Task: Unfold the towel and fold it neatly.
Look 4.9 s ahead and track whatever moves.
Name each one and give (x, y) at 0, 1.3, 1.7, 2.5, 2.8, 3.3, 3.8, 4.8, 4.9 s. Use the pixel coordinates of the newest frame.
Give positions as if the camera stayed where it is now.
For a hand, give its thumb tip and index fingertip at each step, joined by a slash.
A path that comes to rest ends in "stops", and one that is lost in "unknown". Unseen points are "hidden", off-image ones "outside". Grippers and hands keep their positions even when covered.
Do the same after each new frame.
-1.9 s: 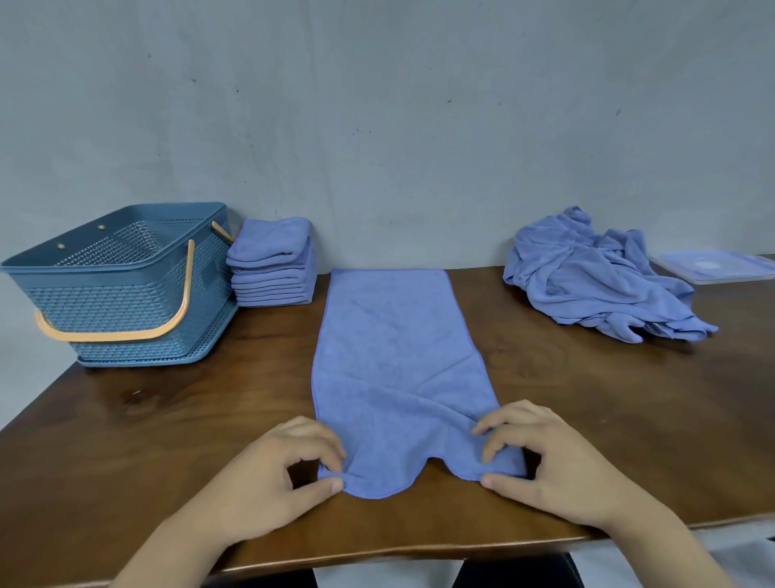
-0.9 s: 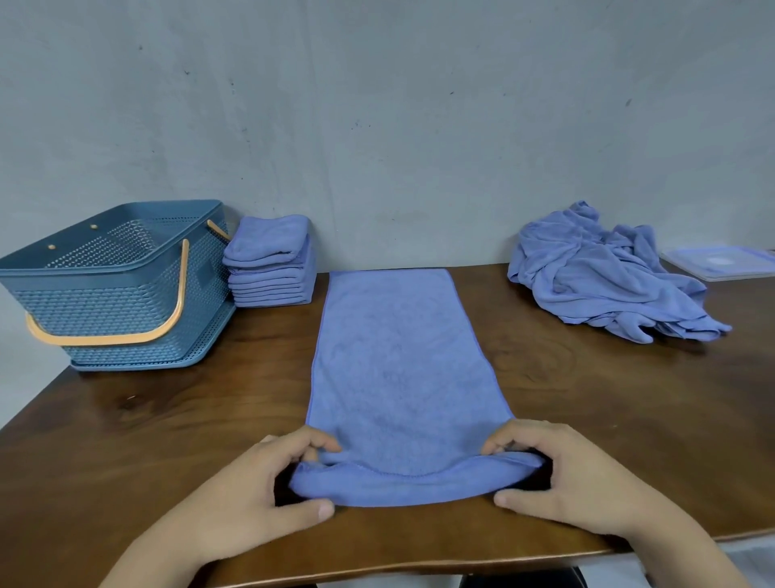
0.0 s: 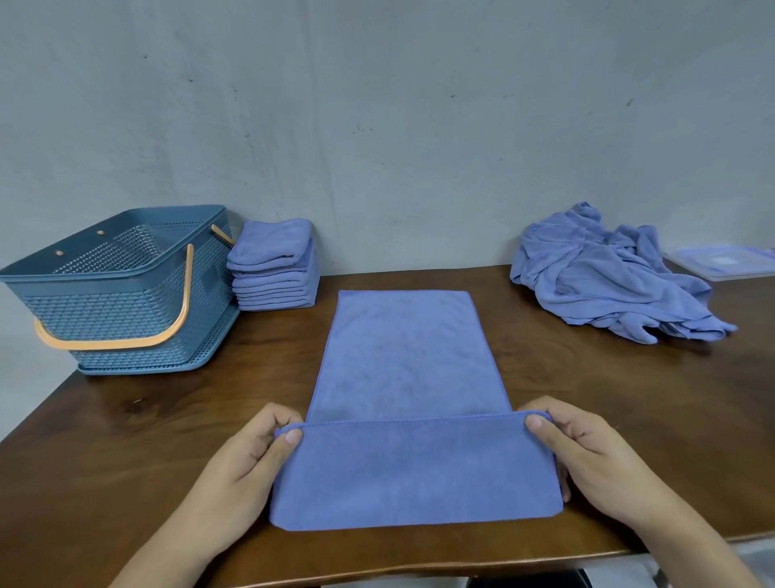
blue towel: (409, 412) (406, 377) (409, 416) (413, 403) (412, 408) (411, 412) (413, 414) (412, 404) (411, 405)
left hand: (300, 426)/(307, 438) (395, 352)/(391, 321) (395, 378)/(383, 342) (364, 337)/(364, 314) (323, 336)/(335, 333) (322, 357)/(319, 355) (325, 362)/(329, 359) (331, 337)/(339, 336) (326, 334)/(335, 326)
right hand: (530, 412)/(508, 429) (416, 346)/(416, 317) (420, 383)/(415, 346) (440, 338)/(436, 314) (476, 340)/(465, 337) (476, 348)/(477, 345) (486, 350)/(472, 352) (466, 331)/(452, 327) (466, 333)/(452, 327)

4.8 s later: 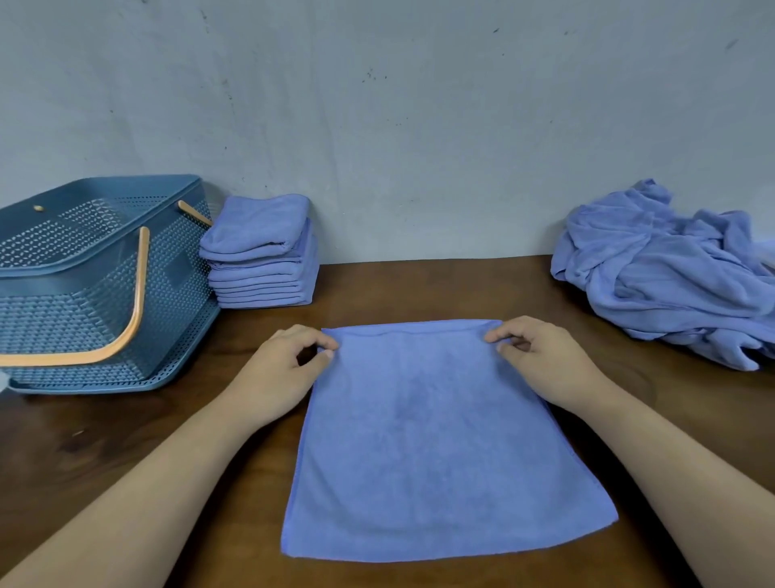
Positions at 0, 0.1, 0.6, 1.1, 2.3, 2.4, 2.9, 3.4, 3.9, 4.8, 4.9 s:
blue towel: (434, 439) (432, 440) (432, 434) (429, 427) (443, 422) (444, 424) (432, 416) stops
left hand: (331, 349)/(341, 348) (325, 345)/(336, 336) (330, 354)/(336, 334) (332, 332)/(336, 303) (464, 311)/(480, 297) (465, 308)/(486, 294) (387, 310)/(402, 296) (379, 354)/(389, 335) (398, 353)/(385, 321) (393, 348)/(377, 313) (386, 343)/(378, 313)
right hand: (503, 345)/(486, 339) (503, 347)/(485, 338) (502, 333)/(484, 324) (500, 340)/(486, 322) (492, 333)/(489, 305) (492, 331)/(489, 301) (492, 330)/(488, 305) (451, 352)/(442, 326) (428, 370)/(425, 323) (462, 341)/(469, 306) (479, 336)/(481, 300)

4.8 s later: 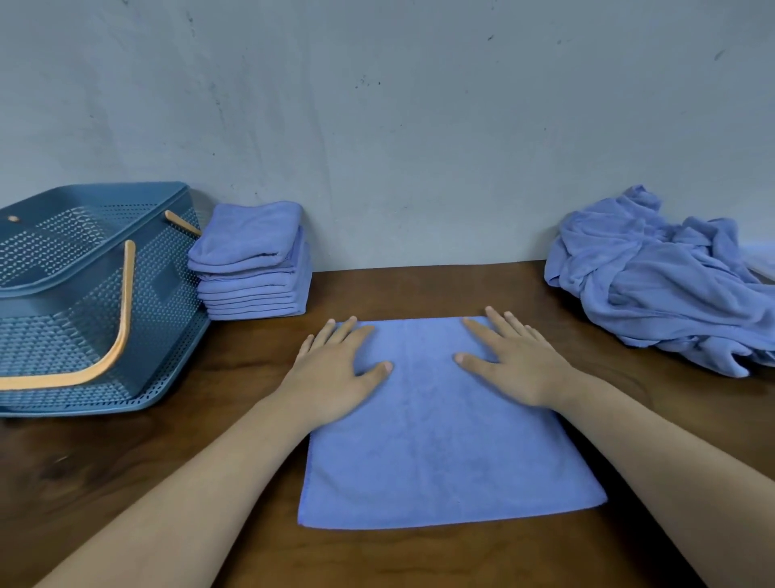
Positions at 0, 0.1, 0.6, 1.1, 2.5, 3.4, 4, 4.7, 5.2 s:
blue towel: (434, 424) (434, 424) (434, 424) (434, 424) (437, 429) (447, 451) (452, 433) (426, 359) (429, 357)
left hand: (390, 361)/(373, 324) (384, 357)/(375, 324) (409, 436)/(397, 373) (417, 534)/(402, 420) (470, 515)/(461, 514) (317, 542)/(331, 518) (300, 442)/(315, 434) (342, 323)/(336, 318) (336, 334)/(354, 323)
right hand: (459, 352)/(466, 315) (477, 346)/(478, 310) (471, 427)/(475, 367) (489, 513)/(486, 416) (478, 519)/(485, 515) (599, 506)/(570, 481) (587, 429)/(569, 417) (499, 322)/(494, 308) (513, 329)/(494, 329)

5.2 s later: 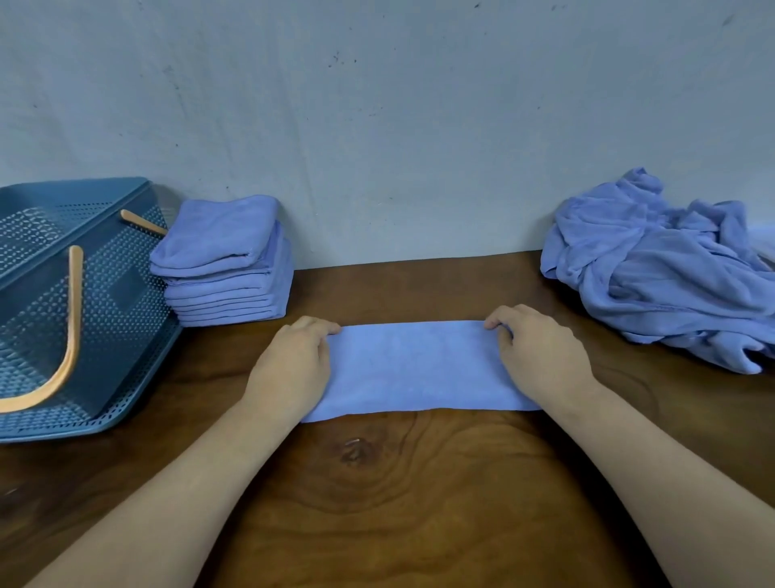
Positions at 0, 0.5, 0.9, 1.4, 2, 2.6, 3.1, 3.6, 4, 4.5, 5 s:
blue towel: (414, 367) (414, 377) (414, 377) (414, 377) (429, 381) (422, 379) (434, 375) (417, 379) (371, 389) (333, 400) (334, 396)
left hand: (318, 338)/(337, 325) (403, 367)/(402, 329) (406, 406)/(393, 339) (419, 378)/(393, 315) (439, 407)/(430, 338) (438, 400)/(426, 336) (445, 402)/(435, 339) (358, 401)/(356, 350) (356, 393)/(347, 340) (310, 369)/(321, 344) (295, 373)/(309, 339)
right hand: (508, 328)/(487, 328) (428, 367)/(427, 326) (430, 405)/(428, 339) (463, 381)/(459, 328) (464, 356)/(475, 337) (499, 360)/(485, 337) (498, 363)/(487, 326) (510, 346)/(493, 301) (425, 338)/(397, 297) (367, 372)/(355, 365) (331, 355)/(327, 311)

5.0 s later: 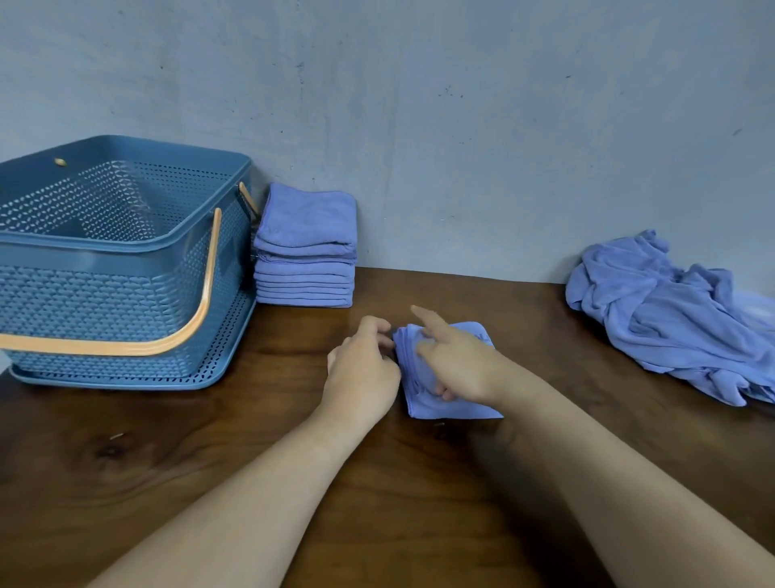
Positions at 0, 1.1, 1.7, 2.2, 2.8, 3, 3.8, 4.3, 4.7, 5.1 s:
blue towel: (430, 382) (447, 373) (451, 376) (460, 371) (469, 339) (453, 328) (438, 311) (401, 237) (314, 186) (305, 203)
left hand: (380, 359)/(393, 330) (437, 379)/(418, 333) (436, 335)/(413, 334) (458, 335)/(428, 330) (431, 309)/(440, 306) (421, 292)/(428, 290) (384, 224)/(396, 239) (348, 241)/(347, 234) (284, 201)/(286, 197) (274, 220)/(280, 209)
right hand: (424, 345)/(414, 306) (450, 399)/(439, 336) (495, 338)/(496, 321) (482, 351)/(488, 346) (504, 322)/(514, 294) (483, 344)/(493, 303) (500, 269)/(496, 232) (436, 179)/(440, 164) (318, 150)/(313, 145) (308, 175)/(301, 173)

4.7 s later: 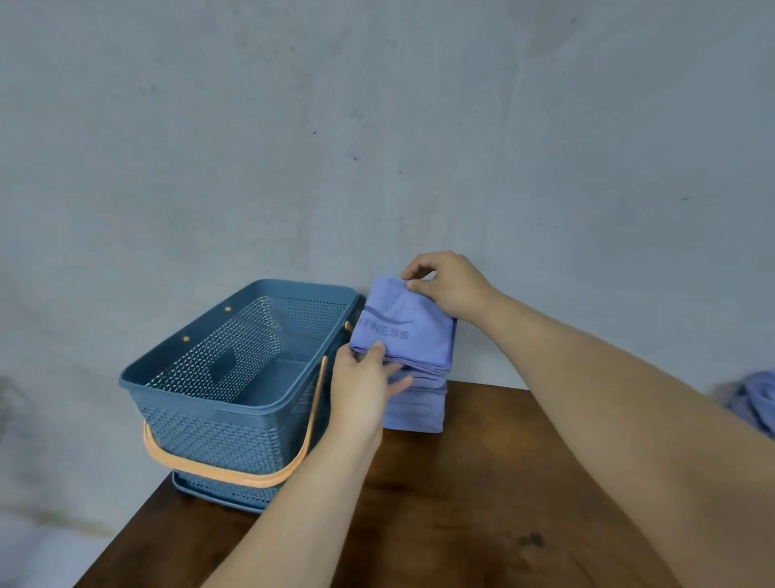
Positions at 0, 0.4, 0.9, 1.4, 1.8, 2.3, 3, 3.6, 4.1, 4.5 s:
left hand: (379, 344)/(381, 338) (370, 355)/(376, 342) (411, 424)/(407, 399) (639, 517)/(635, 489) (682, 552)/(679, 535) (670, 549)/(678, 542) (667, 563)/(659, 545) (488, 480)/(490, 460) (582, 512)/(576, 534) (441, 499)/(435, 463)
right hand: (412, 288)/(408, 284) (404, 304)/(398, 302) (449, 368)/(442, 352) (718, 483)/(695, 456) outside outside (752, 543)/(725, 522) (674, 581)/outside outside outside

